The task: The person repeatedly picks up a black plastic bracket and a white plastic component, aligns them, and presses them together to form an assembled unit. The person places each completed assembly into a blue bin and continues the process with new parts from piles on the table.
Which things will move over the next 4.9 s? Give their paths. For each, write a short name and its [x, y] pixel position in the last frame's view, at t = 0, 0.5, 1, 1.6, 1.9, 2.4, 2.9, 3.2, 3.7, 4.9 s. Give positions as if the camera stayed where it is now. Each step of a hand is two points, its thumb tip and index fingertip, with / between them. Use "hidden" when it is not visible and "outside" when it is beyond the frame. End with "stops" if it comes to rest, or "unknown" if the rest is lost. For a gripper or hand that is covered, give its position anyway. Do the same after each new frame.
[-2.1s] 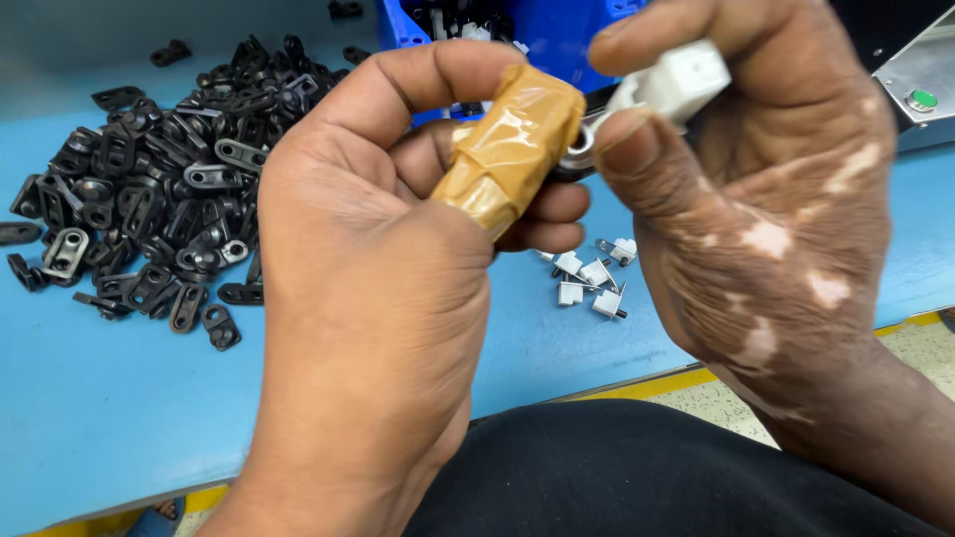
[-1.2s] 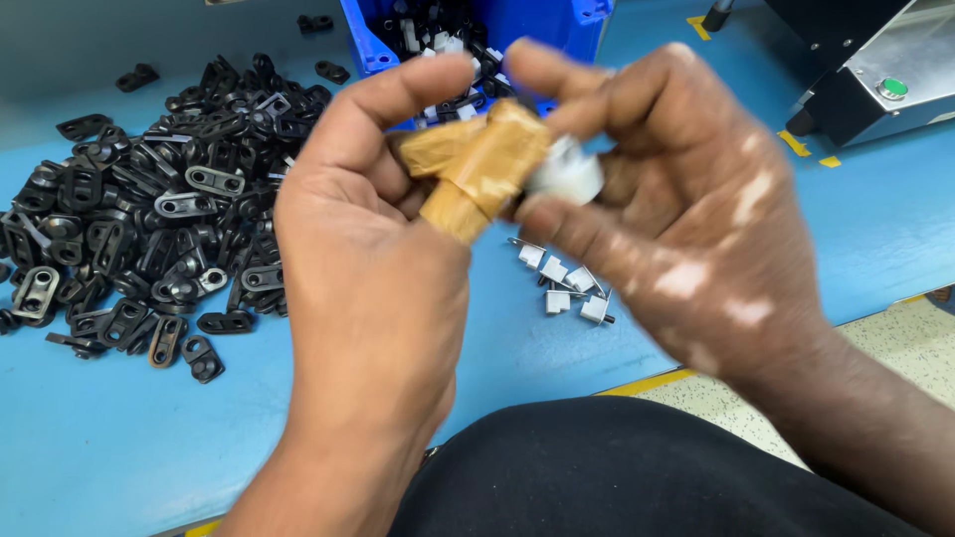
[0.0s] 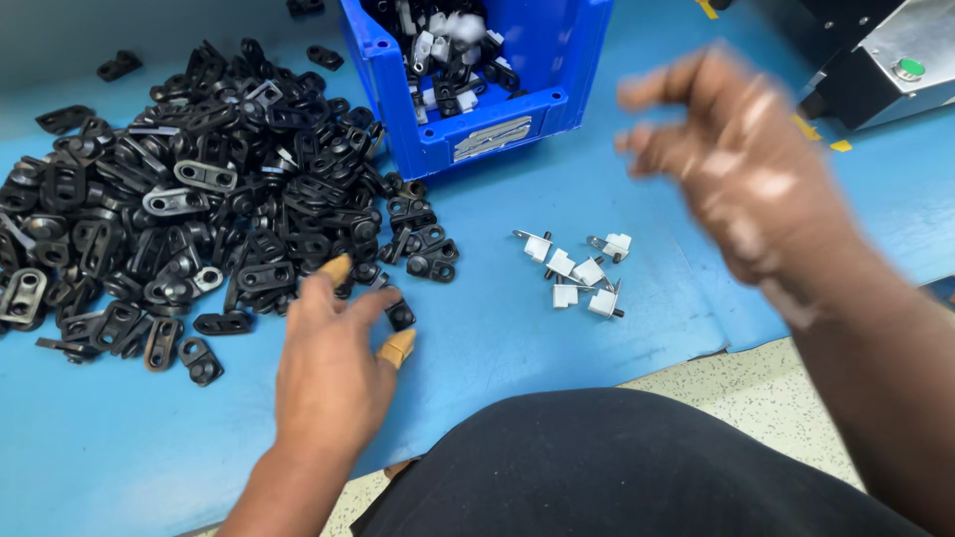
black plastic bracket: [395, 309] [420, 308] [448, 306] [485, 249] [483, 225] [486, 183] [489, 232] [484, 211] [494, 195] [545, 107]
white plastic component: [604, 303] [583, 308] [564, 313] [533, 234] [524, 246] [499, 173] [476, 194] [484, 202] [514, 184] hidden
white plastic component: [615, 246] [560, 236] [539, 238] stops
white plastic component: [589, 273] [550, 265] [523, 277] stops
white plastic component: [566, 295] [528, 299] [506, 302] stops
left hand: [397, 341]/[390, 297] [412, 328]/[418, 282] [421, 310]/[435, 271] [452, 272]/[481, 245] [458, 246]/[492, 236] [498, 221]/[485, 139] [440, 222]/[456, 182] [468, 182]/[470, 142] [455, 184]/[429, 123] [512, 127]/[492, 42]
right hand: [625, 145]/[629, 94] [549, 295]/[571, 243] [568, 342]/[552, 310] [539, 254]/[532, 214] [546, 258]/[542, 215] [519, 178]/[520, 139] [503, 223]/[536, 136] [508, 218]/[534, 130] [512, 196]/[550, 126] [545, 213]/[604, 79]

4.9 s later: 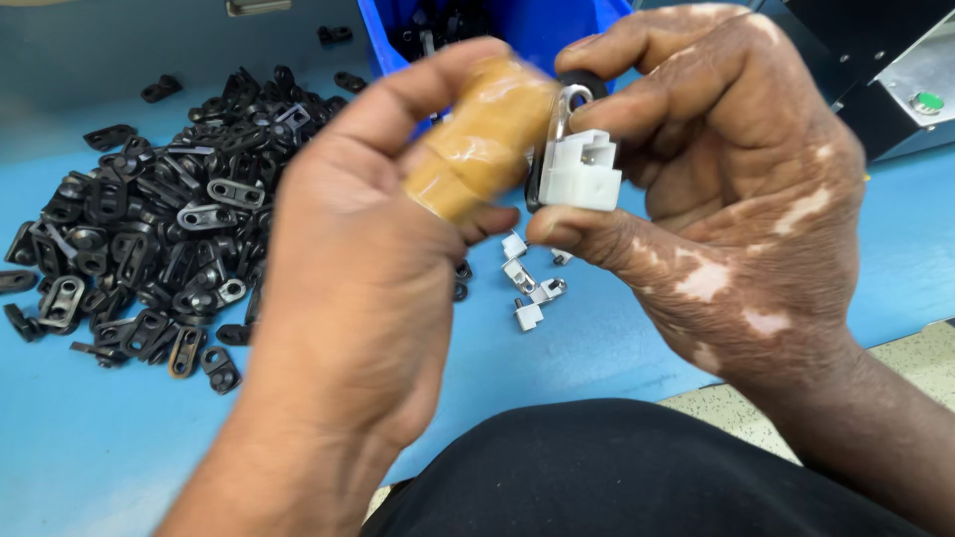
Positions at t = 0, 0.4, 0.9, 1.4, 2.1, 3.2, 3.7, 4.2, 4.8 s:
black plastic bracket: [555, 134] [593, 160] [564, 309] hidden hidden hidden hidden hidden hidden
white plastic component: [579, 170] [579, 220] [576, 318] hidden hidden hidden hidden hidden hidden
black plastic bracket: hidden hidden hidden [382, 323] [466, 303] [514, 253] [513, 236] [515, 240] [479, 220]
white plastic component: [561, 255] [561, 255] [561, 255] [556, 253] [506, 269] [511, 214] [509, 175] [507, 170] [506, 147]
left hand: [525, 152]/[509, 73] [539, 196]/[525, 106] [446, 327]/[416, 261] [362, 352]/[361, 323] [442, 295]/[459, 241] [451, 249]/[477, 224] [457, 226]/[459, 178] [455, 255]/[454, 204] [444, 199]/[437, 133]
right hand: [554, 233]/[611, 110] [519, 293]/[615, 164] [575, 329]/[559, 261] [554, 272]/[542, 239] [510, 293]/[504, 224] [524, 238]/[506, 195] [526, 205]/[525, 150] [524, 190]/[509, 145] [503, 210]/[531, 120]

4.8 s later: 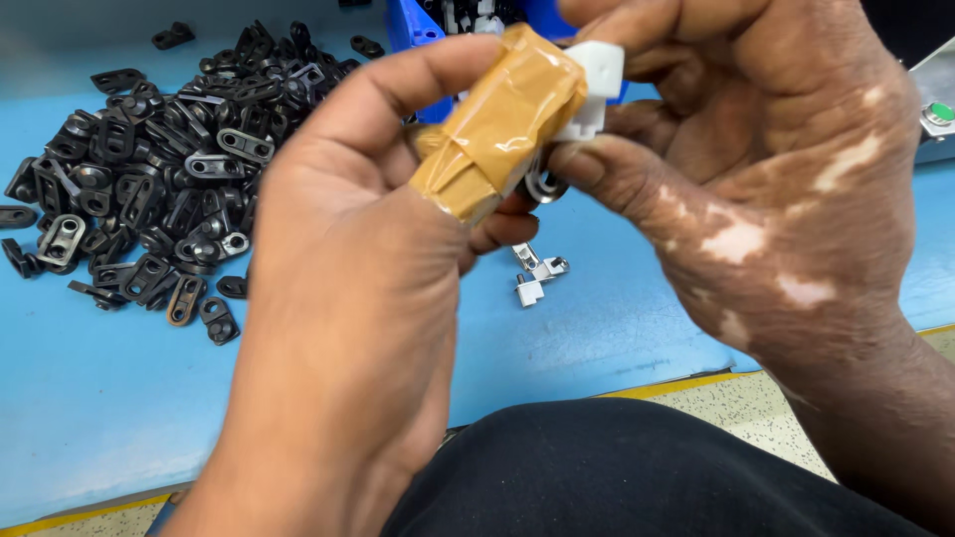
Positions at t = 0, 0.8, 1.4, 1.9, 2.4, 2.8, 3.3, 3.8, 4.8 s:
black plastic bracket: [543, 167] [589, 163] [600, 122] [579, 107] [658, 84] [583, 69] hidden hidden hidden
white plastic component: [591, 82] [649, 115] [637, 125] [602, 152] [654, 136] [607, 71] hidden hidden hidden
black plastic bracket: hidden hidden hidden hidden hidden hidden [454, 237] [521, 243] [528, 189]
white plastic component: [549, 268] [549, 268] [549, 268] [549, 268] [549, 268] [549, 268] [572, 267] [601, 186] [592, 188]
left hand: [507, 141]/[503, 68] [544, 142]/[520, 94] [544, 101]/outside [522, 161]/[508, 75] [576, 156]/[581, 60] [352, 252]/[373, 209] [418, 268]/[436, 205] [488, 241]/[506, 214] [492, 207]/[529, 211]
right hand: [578, 155]/[622, 53] [580, 155]/[661, 37] [570, 145]/[597, 80] [593, 206]/[654, 118] [627, 216]/[728, 103] [608, 201]/[613, 116] [568, 280]/[569, 257] [585, 210]/[591, 178] [589, 217]/[604, 159]

